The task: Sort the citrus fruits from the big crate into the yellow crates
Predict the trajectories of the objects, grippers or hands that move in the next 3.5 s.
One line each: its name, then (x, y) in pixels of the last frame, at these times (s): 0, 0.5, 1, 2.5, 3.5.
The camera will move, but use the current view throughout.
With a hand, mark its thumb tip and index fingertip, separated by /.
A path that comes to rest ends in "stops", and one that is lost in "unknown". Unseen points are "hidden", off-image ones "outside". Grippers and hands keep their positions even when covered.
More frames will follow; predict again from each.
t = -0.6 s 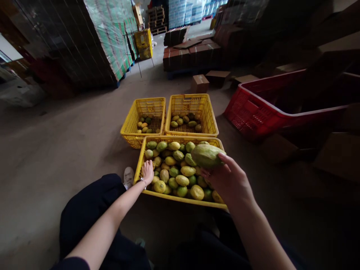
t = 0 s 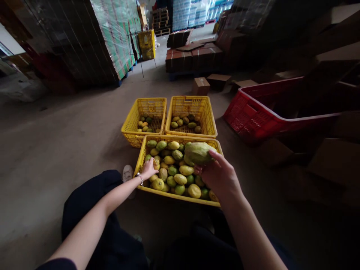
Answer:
large green citrus fruit: (199, 154) (197, 156) (183, 169) (190, 169) (188, 171)
yellow citrus fruit: (155, 164) (152, 150) (152, 159) (159, 158) (162, 160)
left hand: (158, 172)/(157, 162) (146, 145)/(156, 144) (150, 146)/(157, 143) (154, 148)/(157, 146) (157, 152)/(163, 147)
right hand: (205, 149)/(201, 149) (203, 149)/(197, 149) (187, 153)/(179, 153) (191, 158)/(190, 159) (190, 158)/(187, 158)

